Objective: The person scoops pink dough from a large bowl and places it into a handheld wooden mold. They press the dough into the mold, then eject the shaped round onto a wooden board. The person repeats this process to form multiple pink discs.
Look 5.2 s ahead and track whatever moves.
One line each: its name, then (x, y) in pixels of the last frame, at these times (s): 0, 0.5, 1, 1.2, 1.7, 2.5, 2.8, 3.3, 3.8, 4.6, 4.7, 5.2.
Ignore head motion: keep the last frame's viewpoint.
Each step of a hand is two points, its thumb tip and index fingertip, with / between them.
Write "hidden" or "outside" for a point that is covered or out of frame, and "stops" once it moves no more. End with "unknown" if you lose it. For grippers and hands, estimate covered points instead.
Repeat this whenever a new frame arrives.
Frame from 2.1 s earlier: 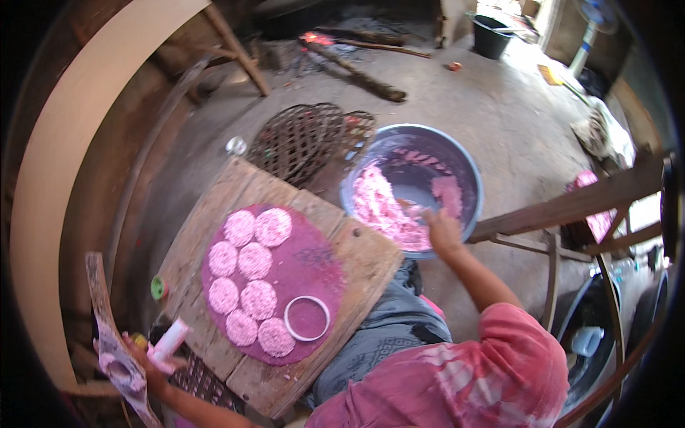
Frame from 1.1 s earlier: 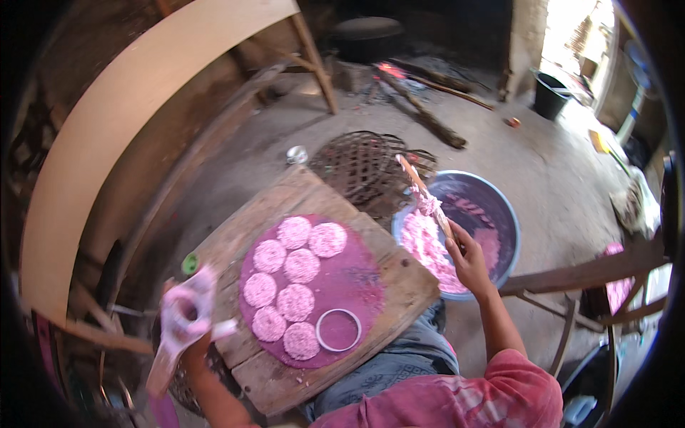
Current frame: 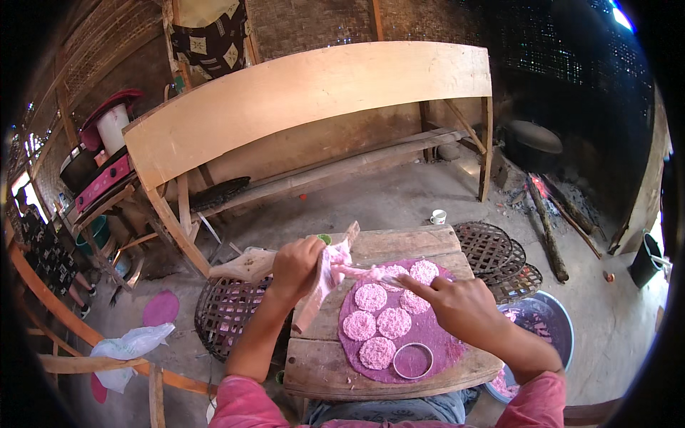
wooden dough press with brass barrel: (330, 270) (343, 274) (303, 246) (300, 251) (316, 254) (326, 266) (306, 267) (288, 243) (274, 223) (256, 263) (259, 257) (272, 244)
wooden plunger with white piston: (248, 265) (246, 253) (234, 282) (299, 292) (251, 293) (245, 284) (241, 296) (291, 285) (309, 322) (327, 246) (335, 248) (352, 296)
dough-covered spatula knife: (380, 275) (375, 294) (373, 273) (367, 237) (361, 263) (365, 266) (363, 281) (352, 291) (345, 289) (350, 294) (396, 260) (517, 372)
left hand: (322, 255)/(320, 249) (332, 265)/(322, 266) (300, 241)/(291, 237) (307, 251)/(298, 243) (303, 240)/(298, 239) (318, 260)/(315, 252) (309, 265)/(301, 256) (298, 245)/(284, 236) (280, 233)/(280, 235) (279, 237)/(268, 240) (277, 236)/(267, 237) (283, 238)/(286, 245)
right hand: (434, 300)/(406, 276) (390, 298)/(373, 290) (449, 299)/(413, 273) (427, 278)/(407, 244) (391, 300)/(386, 276) (418, 274)/(374, 263) (418, 302)/(388, 283) (402, 326)/(385, 308) (404, 286)/(383, 275) (380, 320)/(366, 319) (431, 308)/(422, 307) (512, 356)/(521, 352)

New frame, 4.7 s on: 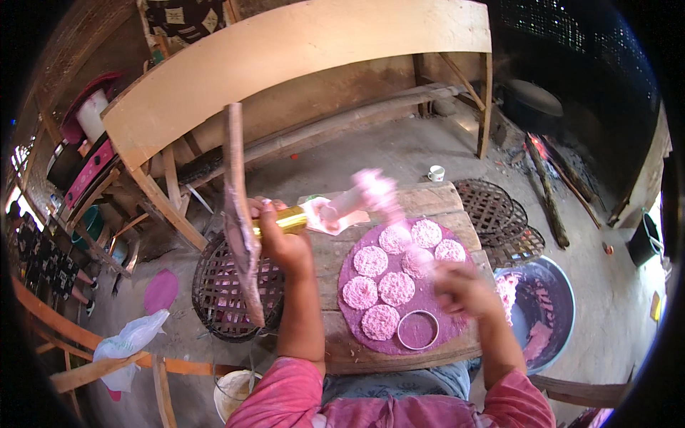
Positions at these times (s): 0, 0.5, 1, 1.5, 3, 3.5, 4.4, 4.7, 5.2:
wooden dough press with brass barrel: (244, 230) (260, 211) (323, 241) (374, 310) (429, 300) (420, 319) (325, 317) (274, 311) (276, 318)
wooden plunger with white piston: (330, 213) (351, 263) (443, 285) (407, 288) (448, 288) (436, 305) (389, 313) (288, 322) (296, 313)
dough-covered spatula knife: (398, 223) (519, 340) stops
round ring mold: (417, 330) (417, 330) (417, 330) (417, 330) (417, 330) (417, 330) (417, 330) (420, 331) (441, 290)
left hand: (262, 204)/(252, 206) (271, 204)/(275, 212) (351, 238)/(344, 226) (407, 334)/(413, 310) (370, 236)/(391, 240) (365, 254)/(384, 258) (278, 214)/(292, 249) (165, 270)/(237, 323) (216, 283)/(266, 294)
right hand: (437, 275)/(427, 273) (515, 322)/(524, 320) (478, 271)/(420, 288) (409, 344)/(422, 270) (478, 293)/(474, 327) (468, 315)/(467, 349) (453, 304)/(449, 312) (441, 316)/(442, 316) (458, 281)/(464, 281)

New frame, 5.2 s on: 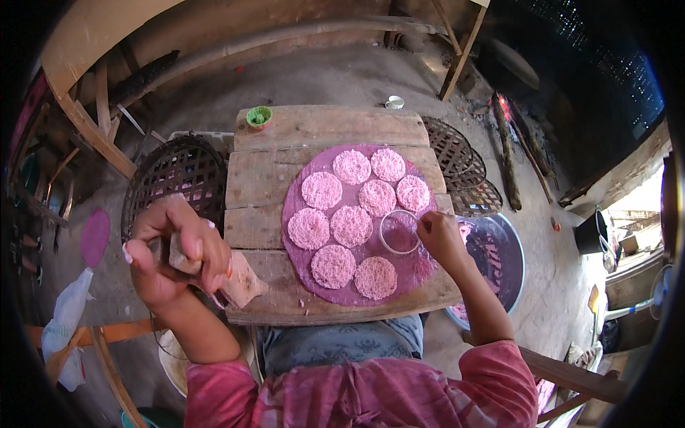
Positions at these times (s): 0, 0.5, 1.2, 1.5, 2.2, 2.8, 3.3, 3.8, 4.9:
wooden dough press with brass barrel: (210, 291) (310, 213) (395, 212) (408, 230) (413, 223) (362, 209) (281, 266) (354, 213) (293, 217)
wooden plunger with white piston: (238, 280) (369, 219) (412, 198) (424, 210) (423, 201) (394, 188) (343, 273) (423, 263) (463, 234)
left hand: (114, 248)/(192, 250) (191, 64)/(232, 132) (328, 132)/(341, 145) (353, 151)/(360, 162) (343, 144)/(342, 160) (223, 87)/(277, 102) (368, 303)/(375, 276) (376, 269)/(394, 258) (325, 226)/(325, 208)
right hand: (420, 224)/(425, 225) (434, 226)/(408, 229) (437, 194)/(445, 237) (450, 209)/(461, 252) (444, 208)/(407, 229) (451, 212)/(423, 227) (388, 235)/(391, 246) (341, 302)/(317, 255) (530, 205)/(522, 206)

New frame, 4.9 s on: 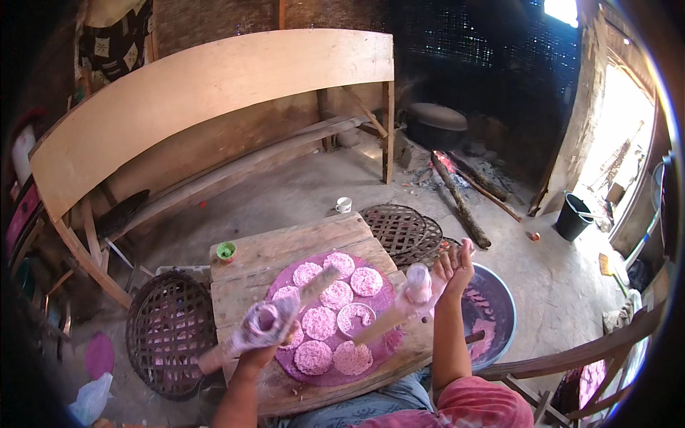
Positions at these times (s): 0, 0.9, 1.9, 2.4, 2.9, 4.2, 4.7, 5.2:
wooden dough press with brass barrel: (268, 321) hidden (221, 318) (147, 310) (146, 312) (148, 307) (188, 282) (202, 273)
wooden plunger with white piston: (417, 293) hidden (212, 286) (225, 310) (226, 310) (235, 302) (284, 293) (297, 296)
right hand: (470, 241)/(462, 245) (330, 308)/(328, 308) (324, 319)/(317, 315) (317, 325)/(284, 314) (304, 327)/(268, 311) (349, 274)/(348, 277) (380, 291)/(358, 287) (366, 296)/(346, 297)

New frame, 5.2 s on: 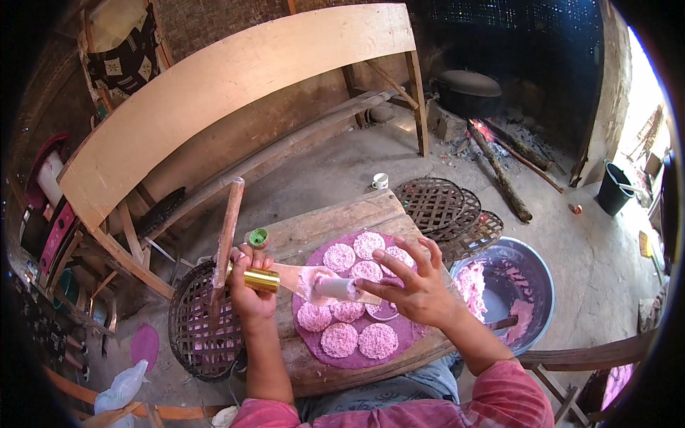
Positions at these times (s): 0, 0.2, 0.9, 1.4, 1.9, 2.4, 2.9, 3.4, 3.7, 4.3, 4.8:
wooden dough press with brass barrel: (224, 267) (222, 270) (179, 259) (188, 251) (256, 256) (264, 259) (241, 273) (228, 287) (263, 280) (311, 283) (264, 261)
wooden plunger with white piston: (317, 285) (315, 284) (242, 275) (244, 278) (287, 273) (297, 266) (276, 283) (259, 295) (253, 287) (241, 270) (211, 300)
dough-covered spatula knife: (502, 323) (502, 323) (502, 323) (488, 322) (484, 306) (535, 300) (517, 316) (517, 318) (518, 283) (353, 278) (299, 274)
left hand: (241, 258)/(241, 263) (237, 258)/(238, 263) (199, 250)/(193, 243) (203, 243)/(197, 234) (276, 252)/(261, 224) (286, 248)/(270, 227) (256, 263)/(242, 239) (247, 277)/(226, 261) (280, 274)/(267, 262) (319, 258)/(309, 252) (283, 261)/(258, 249)
right hand: (387, 285)/(364, 286) (400, 277)/(402, 262) (478, 214)/(479, 219) (496, 340)/(496, 341) (485, 331)/(484, 329) (536, 321)/(536, 324) (511, 338)/(511, 339) (514, 340)/(516, 341) (537, 310)/(537, 318) (426, 272)/(412, 270) (392, 274)/(364, 250)

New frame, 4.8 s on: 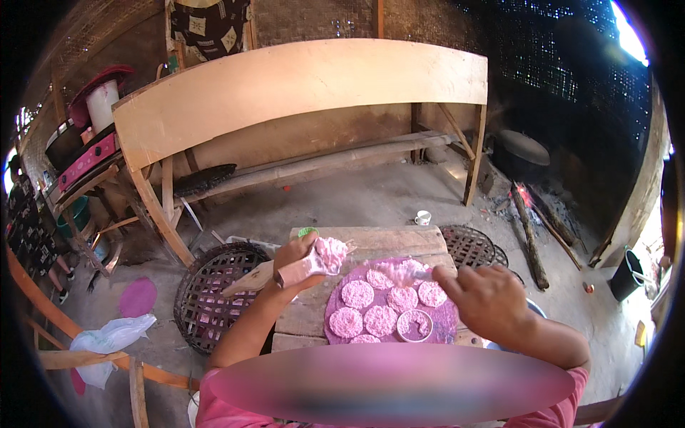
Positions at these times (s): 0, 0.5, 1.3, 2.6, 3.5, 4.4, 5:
wooden dough press with brass barrel: (321, 258) (321, 259) (337, 249) (270, 212) (369, 340) (446, 315) (433, 316)
wooden plunger with white piston: (255, 279) (253, 285) hidden (345, 279) (426, 313) (483, 290) (457, 291)
dough-covered spatula knife: (401, 273) (389, 272) (377, 216) (495, 375) hidden hidden (484, 365)
left hand: (341, 263)/(319, 245) (332, 262)/(319, 245) (355, 252)/(334, 242) (278, 218)/(278, 219) (382, 357)/(394, 338) (414, 204)/(455, 206) (391, 249)/(411, 246)
right hand: (452, 295)/(436, 269) (447, 290)/(432, 265) (416, 272)/(410, 235) (490, 344)/(498, 347) (413, 374)/(432, 285) (526, 302)/(461, 349) (480, 301)/(472, 326)

